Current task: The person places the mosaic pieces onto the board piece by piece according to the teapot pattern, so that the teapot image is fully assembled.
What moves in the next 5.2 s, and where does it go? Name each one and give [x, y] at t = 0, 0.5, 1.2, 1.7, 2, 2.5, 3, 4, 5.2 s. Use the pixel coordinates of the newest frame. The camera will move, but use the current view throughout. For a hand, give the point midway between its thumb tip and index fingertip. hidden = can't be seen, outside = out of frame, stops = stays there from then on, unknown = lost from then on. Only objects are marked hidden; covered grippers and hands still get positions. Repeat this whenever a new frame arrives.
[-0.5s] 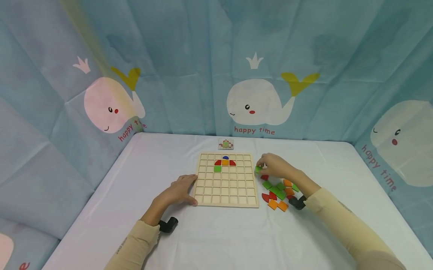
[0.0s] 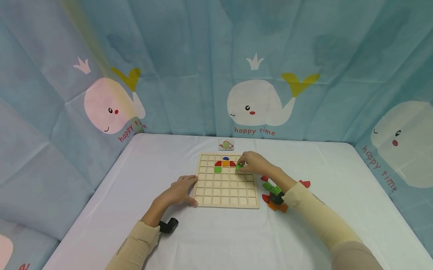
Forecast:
green square tile: [239, 168] [227, 168] stops
green square tile: [268, 186] [268, 186] [268, 186] [268, 186] [268, 186] [268, 186] [268, 183] [269, 182] [247, 171]
right hand: [235, 169] [222, 171] [220, 173] [223, 168] [236, 169] [254, 183] [262, 190] [263, 188] [242, 173]

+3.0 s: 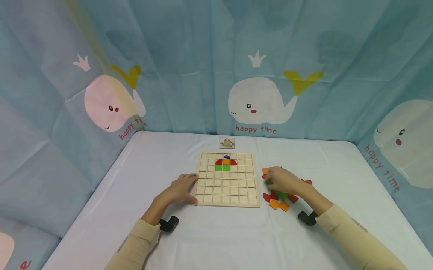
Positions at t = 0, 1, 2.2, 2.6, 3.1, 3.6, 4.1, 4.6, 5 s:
green square tile: [269, 182] [270, 182] [248, 169] [238, 168] [233, 167] stops
right hand: [262, 189] [264, 187] [243, 172] [232, 170] [227, 170] [228, 170] [239, 164] [255, 166] [258, 170]

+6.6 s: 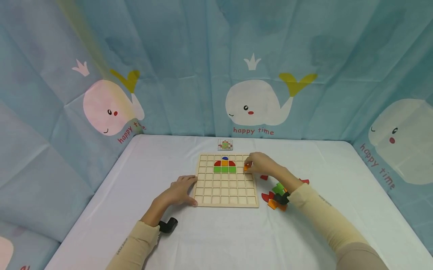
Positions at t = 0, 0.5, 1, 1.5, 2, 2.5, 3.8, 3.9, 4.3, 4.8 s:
orange square tile: [246, 169] [232, 170] [220, 174] [216, 175] stops
right hand: [242, 170] [227, 172] [214, 177] [211, 179] [219, 173] [241, 171] [274, 186] stops

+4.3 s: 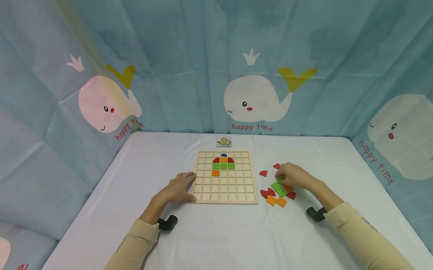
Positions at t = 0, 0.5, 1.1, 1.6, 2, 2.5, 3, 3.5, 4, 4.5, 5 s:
green square tile: [279, 179] [277, 178] [261, 174] [250, 170] [240, 168] [228, 168] [223, 170] [223, 173] stops
right hand: [274, 182] [272, 181] [257, 176] [245, 172] [235, 171] [223, 171] [217, 175] [219, 175] [239, 170] [264, 173] [280, 180]

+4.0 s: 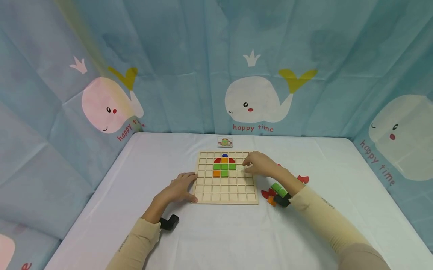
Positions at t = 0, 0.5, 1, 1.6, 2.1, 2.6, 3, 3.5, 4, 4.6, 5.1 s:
orange square tile: [288, 177] [288, 177] [288, 177] [282, 176] [267, 172] [249, 171] [238, 170] [232, 173] stops
right hand: [240, 170] [265, 174] [281, 181] [276, 179] [262, 175] [244, 174] [232, 174] [225, 176] [229, 175] [251, 172] [266, 186]

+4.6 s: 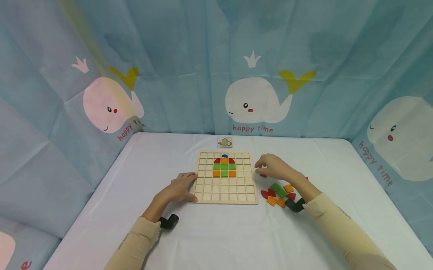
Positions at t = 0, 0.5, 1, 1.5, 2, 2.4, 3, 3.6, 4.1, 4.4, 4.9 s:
green square tile: [276, 187] [276, 187] [275, 183] [274, 183] [272, 183] [262, 182] [239, 179] [219, 178] [215, 180] stops
right hand: [251, 172] [266, 186] [268, 186] [270, 188] [267, 186] [257, 185] [234, 181] [215, 181] [212, 183] [212, 184] [230, 177]

